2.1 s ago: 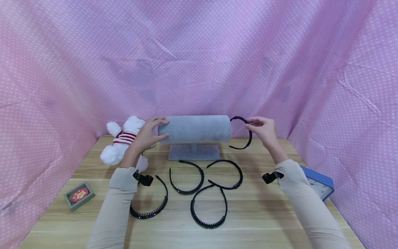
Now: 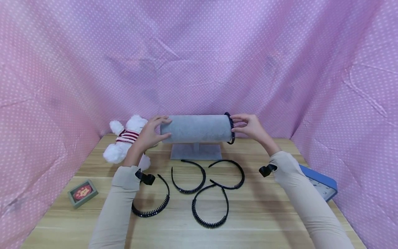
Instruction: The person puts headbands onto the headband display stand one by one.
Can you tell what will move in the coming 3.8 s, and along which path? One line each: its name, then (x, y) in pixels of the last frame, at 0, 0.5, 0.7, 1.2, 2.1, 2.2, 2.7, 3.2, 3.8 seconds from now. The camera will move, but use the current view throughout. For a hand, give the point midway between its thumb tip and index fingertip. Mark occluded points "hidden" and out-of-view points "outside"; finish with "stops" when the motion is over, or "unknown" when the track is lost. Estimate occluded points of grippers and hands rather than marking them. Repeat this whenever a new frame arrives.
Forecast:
black toothed headband: (231, 128) (231, 128) (231, 128) (227, 128) (218, 128) (218, 128) (212, 129) (207, 130) (202, 129)
right hand: (231, 124) (229, 124) (228, 125) (227, 126) (217, 123) (216, 123) (211, 121) (206, 121) (200, 120)

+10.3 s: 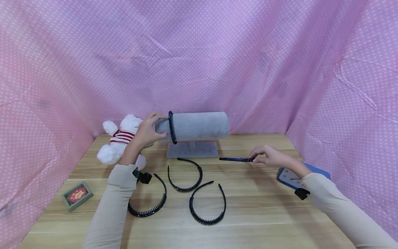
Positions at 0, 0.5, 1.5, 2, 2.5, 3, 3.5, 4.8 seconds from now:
black toothed headband: (237, 160) (243, 154) (242, 137) (235, 129) (230, 125) (228, 126) (227, 126) (221, 126)
right hand: (250, 162) (252, 154) (248, 135) (238, 126) (230, 120) (226, 120) (225, 121) (221, 124)

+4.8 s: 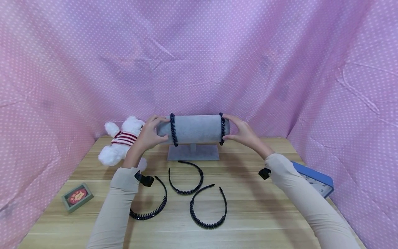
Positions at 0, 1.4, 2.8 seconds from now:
black toothed headband: (223, 129) (209, 129) (191, 129)
right hand: (222, 127) (206, 125) (189, 120)

